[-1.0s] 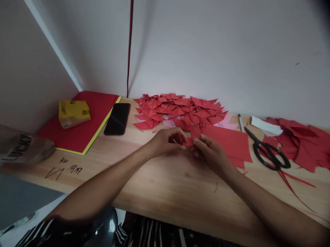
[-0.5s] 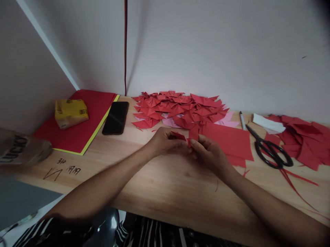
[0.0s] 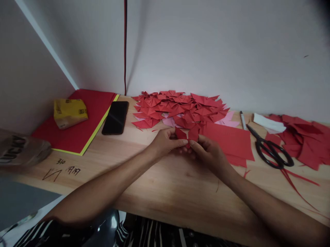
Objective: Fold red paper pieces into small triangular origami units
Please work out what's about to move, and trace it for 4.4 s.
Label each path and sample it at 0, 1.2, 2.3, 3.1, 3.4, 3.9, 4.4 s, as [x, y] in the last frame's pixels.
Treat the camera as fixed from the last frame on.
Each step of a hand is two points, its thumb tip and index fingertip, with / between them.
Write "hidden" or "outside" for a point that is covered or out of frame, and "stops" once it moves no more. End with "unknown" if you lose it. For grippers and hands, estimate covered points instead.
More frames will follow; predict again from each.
left hand: [193, 142]/[187, 140] [187, 136]/[180, 138] [193, 142]/[182, 149] [189, 138]/[184, 146] [190, 138]/[184, 145] [193, 142]/[187, 147] [190, 139]/[187, 144]
right hand: [188, 141]/[189, 148] [185, 143]/[185, 149] [184, 149]/[186, 152] [186, 145]/[187, 153] [186, 144]/[188, 152] [186, 149]/[189, 158] [186, 146]/[187, 155]

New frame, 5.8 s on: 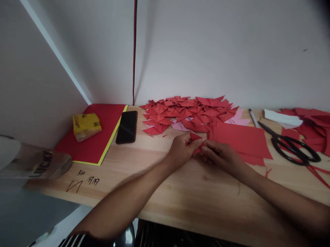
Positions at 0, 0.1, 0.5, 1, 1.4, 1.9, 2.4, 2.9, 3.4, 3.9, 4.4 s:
small folded red paper piece: [196, 141] [198, 141] [197, 141] [195, 141] [188, 137] [189, 138] [190, 138] [188, 139] [189, 139] [188, 143] [190, 135]
left hand: [203, 140]/[202, 143] [203, 140]/[202, 143] [203, 139]/[201, 143] [203, 139]/[200, 143] [198, 136]/[194, 142] [198, 132]/[191, 141] [199, 135]/[194, 141] [200, 137]/[194, 143] [201, 137]/[195, 143] [201, 134]/[194, 143] [206, 139]/[195, 137]
right hand: [201, 147]/[207, 158] [201, 147]/[207, 158] [201, 147]/[207, 157] [200, 147]/[205, 157] [195, 143]/[198, 153] [195, 142]/[202, 153] [194, 142]/[201, 153] [195, 144]/[202, 154] [195, 144]/[199, 155] [193, 144]/[199, 155] [197, 140]/[199, 151]

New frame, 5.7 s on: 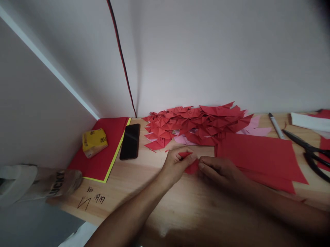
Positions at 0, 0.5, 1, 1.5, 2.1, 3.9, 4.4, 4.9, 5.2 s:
small folded red paper piece: [191, 163] [191, 159] [193, 152] [192, 154] [196, 160] [199, 150] [204, 150] [195, 147] [194, 146]
left hand: [200, 154]/[196, 163] [201, 155]/[195, 162] [205, 160]/[198, 156] [198, 152]/[191, 151] [200, 159]/[197, 151] [195, 153]/[192, 143] [204, 161]/[196, 164] [194, 152]/[190, 159] [197, 153]/[192, 160]
right hand: [199, 165]/[212, 175] [199, 162]/[207, 173] [202, 157]/[206, 171] [199, 161]/[208, 174] [203, 152]/[207, 163] unknown

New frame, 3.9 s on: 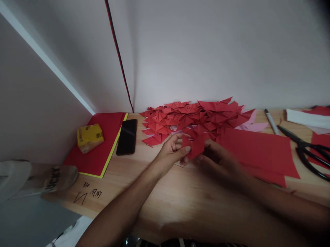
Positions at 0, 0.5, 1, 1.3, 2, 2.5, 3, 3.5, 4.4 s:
left hand: [192, 148]/[189, 139] [201, 156]/[193, 159] [191, 147]/[187, 154] [194, 148]/[189, 155] [196, 152]/[191, 157] [196, 160]/[193, 159] [198, 156]/[194, 161] [196, 152]/[191, 158] [196, 153]/[191, 161]

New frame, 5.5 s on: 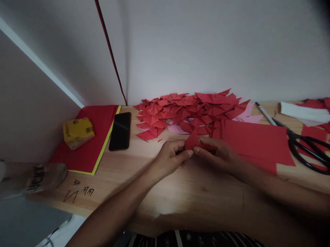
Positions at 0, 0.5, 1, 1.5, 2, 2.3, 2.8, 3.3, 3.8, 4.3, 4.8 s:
left hand: [201, 151]/[195, 155] [201, 153]/[196, 157] [200, 152]/[196, 155] [197, 149]/[190, 156] [200, 150]/[194, 153] [198, 148]/[194, 145] [188, 145]/[193, 143] [193, 149]/[197, 149] [192, 149]/[193, 148] [193, 151]/[195, 152] [196, 156]/[199, 157]
right hand: [193, 149]/[189, 151] [193, 150]/[195, 159] [195, 150]/[198, 163] [195, 144]/[198, 149] [194, 148]/[198, 153] [196, 145]/[195, 144] [195, 144]/[197, 149] [193, 147]/[198, 150] stops

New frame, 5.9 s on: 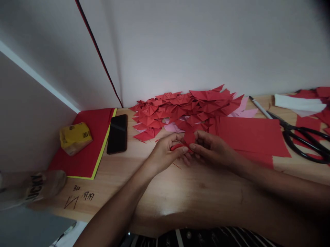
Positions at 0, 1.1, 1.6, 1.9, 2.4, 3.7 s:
left hand: [194, 148]/[188, 143] [189, 146]/[181, 145] [189, 145]/[184, 146] [188, 144]/[180, 145] [186, 143]/[179, 145] [193, 145]/[187, 152]
right hand: [188, 146]/[195, 149] [188, 145]/[194, 148] [189, 146]/[196, 150] [188, 148]/[195, 152] [187, 147]/[191, 151] [189, 152]/[188, 155]

